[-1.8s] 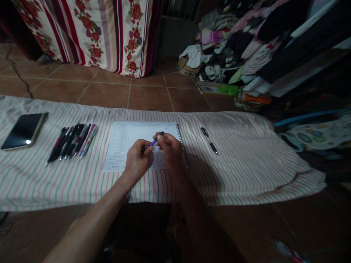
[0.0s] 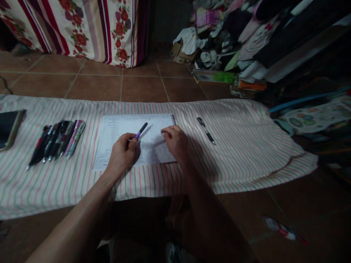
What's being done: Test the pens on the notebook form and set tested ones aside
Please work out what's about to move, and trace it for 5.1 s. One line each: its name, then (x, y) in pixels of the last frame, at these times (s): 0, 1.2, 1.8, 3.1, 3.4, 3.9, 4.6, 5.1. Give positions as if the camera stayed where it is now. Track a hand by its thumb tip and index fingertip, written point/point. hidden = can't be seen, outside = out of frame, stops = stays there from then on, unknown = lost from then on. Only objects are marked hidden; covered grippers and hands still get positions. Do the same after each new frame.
purple pen with black grip: (138, 135) (128, 149) hidden hidden hidden hidden hidden hidden
left hand: (136, 139)/(138, 139) (128, 154)/(130, 150) unknown
right hand: (164, 133)/(160, 132) (191, 131)/(188, 129) unknown

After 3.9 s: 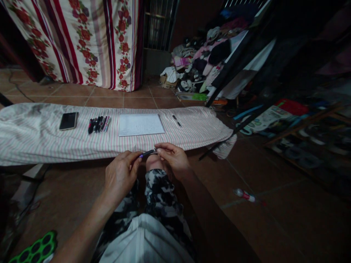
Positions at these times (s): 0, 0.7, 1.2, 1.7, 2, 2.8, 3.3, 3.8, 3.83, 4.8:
purple pen with black grip: (142, 156) (140, 157) (136, 163) (134, 166) (133, 167) (134, 166) (135, 166) (138, 168) (138, 168) (141, 165)
left hand: (140, 158)/(143, 155) (137, 163)/(141, 157) (135, 165)/(139, 160) (132, 170)/(137, 164) (132, 171)/(137, 166) (135, 167)/(137, 165) (133, 169)/(136, 165) (138, 171)/(140, 170) (138, 171)/(140, 170) (142, 167)/(143, 166)
right hand: (157, 150)/(155, 147) (151, 153)/(152, 158) (152, 151)/(150, 145) (146, 161)/(143, 161) (144, 160)/(143, 159) (147, 156)/(144, 152) (146, 156)/(145, 159) (149, 160)/(145, 157) (149, 160)/(145, 157) (153, 155)/(149, 153)

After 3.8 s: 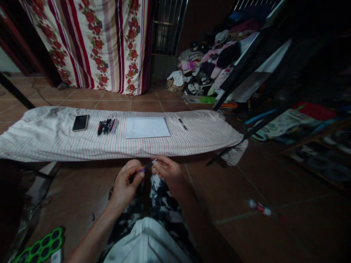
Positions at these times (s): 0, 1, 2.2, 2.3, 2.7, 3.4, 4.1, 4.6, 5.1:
purple pen with black grip: (143, 170) (146, 168) (149, 174) (150, 174) (152, 173) (134, 180) (117, 179) (138, 177) (145, 170)
left hand: (143, 173)/(145, 172) (147, 169)/(148, 169) (153, 175)/(151, 179) (153, 175)/(151, 178) (154, 174)/(156, 175) (134, 182)/(139, 178) (114, 183)/(120, 178) (136, 180)/(141, 177) (144, 171)/(148, 174)

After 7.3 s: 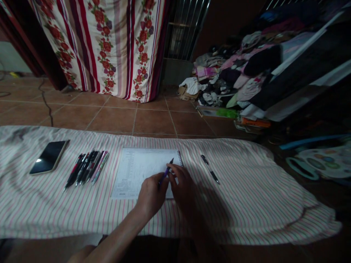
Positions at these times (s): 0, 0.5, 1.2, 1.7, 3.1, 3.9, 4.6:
purple pen with black grip: (166, 172) (179, 175) (188, 174) (186, 175) (157, 165) (136, 149) (139, 150)
left hand: (167, 178)/(170, 180) (166, 177)/(169, 176) (155, 172)/(157, 168) (148, 175)/(151, 169) (137, 175)/(137, 164) (132, 172)/(136, 162) (131, 170)/(136, 166)
right hand: (172, 173)/(166, 165) (180, 170)/(179, 164) (179, 166)/(181, 162) (176, 162)/(176, 164) (144, 157)/(146, 157) (127, 146)/(128, 147) (130, 145)/(131, 148)

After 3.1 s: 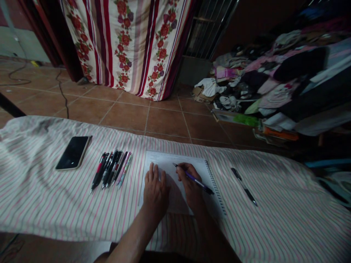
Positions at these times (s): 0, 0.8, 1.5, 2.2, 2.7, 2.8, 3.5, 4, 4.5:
purple pen with black grip: (194, 179) (163, 155) (165, 155) (163, 155) stops
left hand: (164, 184)/(164, 171) (159, 181)/(162, 169) stops
right hand: (178, 167)/(178, 167) (153, 150)/(153, 151) (156, 149)/(156, 152) (154, 151)/(154, 153) stops

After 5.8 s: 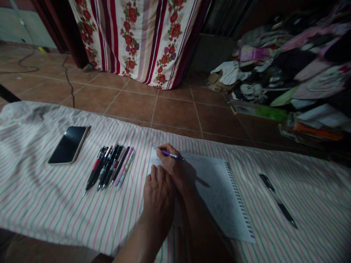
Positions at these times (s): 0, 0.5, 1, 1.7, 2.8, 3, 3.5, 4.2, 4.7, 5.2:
purple pen with black grip: (170, 154) (172, 155) (174, 155) (172, 155) (171, 155) (171, 154) (174, 155) (179, 155) (183, 153) (203, 176)
left hand: (166, 184)/(169, 173) (167, 183)/(168, 173) (167, 184)/(168, 172) (166, 183)/(168, 173) (166, 183)/(167, 172) (166, 184)/(167, 172) (166, 184)/(168, 172) (167, 182)/(169, 178) (165, 182)/(168, 177) (170, 183)/(173, 183)

